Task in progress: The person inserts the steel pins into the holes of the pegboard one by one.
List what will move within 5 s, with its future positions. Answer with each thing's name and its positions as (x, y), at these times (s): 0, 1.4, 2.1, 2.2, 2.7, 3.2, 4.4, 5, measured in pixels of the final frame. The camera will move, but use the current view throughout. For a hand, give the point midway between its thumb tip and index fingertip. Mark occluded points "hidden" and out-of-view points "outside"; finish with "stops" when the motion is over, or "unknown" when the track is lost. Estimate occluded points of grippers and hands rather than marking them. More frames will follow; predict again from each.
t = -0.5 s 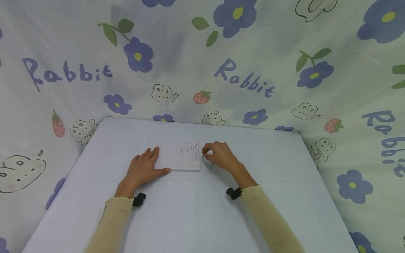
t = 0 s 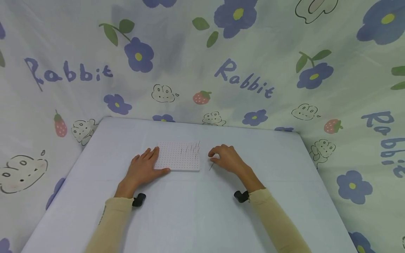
thin steel pin: (211, 167) (211, 167) (210, 166) (211, 165) (207, 161) (203, 155) (199, 155) (198, 155)
right hand: (203, 159) (207, 168) (208, 167) (206, 166) (202, 164) (197, 159) (192, 157) (193, 156)

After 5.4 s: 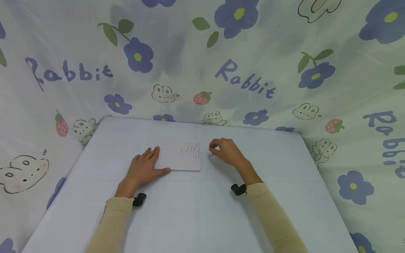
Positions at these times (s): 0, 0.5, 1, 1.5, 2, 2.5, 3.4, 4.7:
thin steel pin: (212, 155) (212, 155) (212, 155) (213, 157) (214, 159) (214, 150) (198, 160) (199, 162)
right hand: (203, 150) (207, 150) (209, 153) (210, 158) (213, 159) (206, 153) (191, 161) (193, 162)

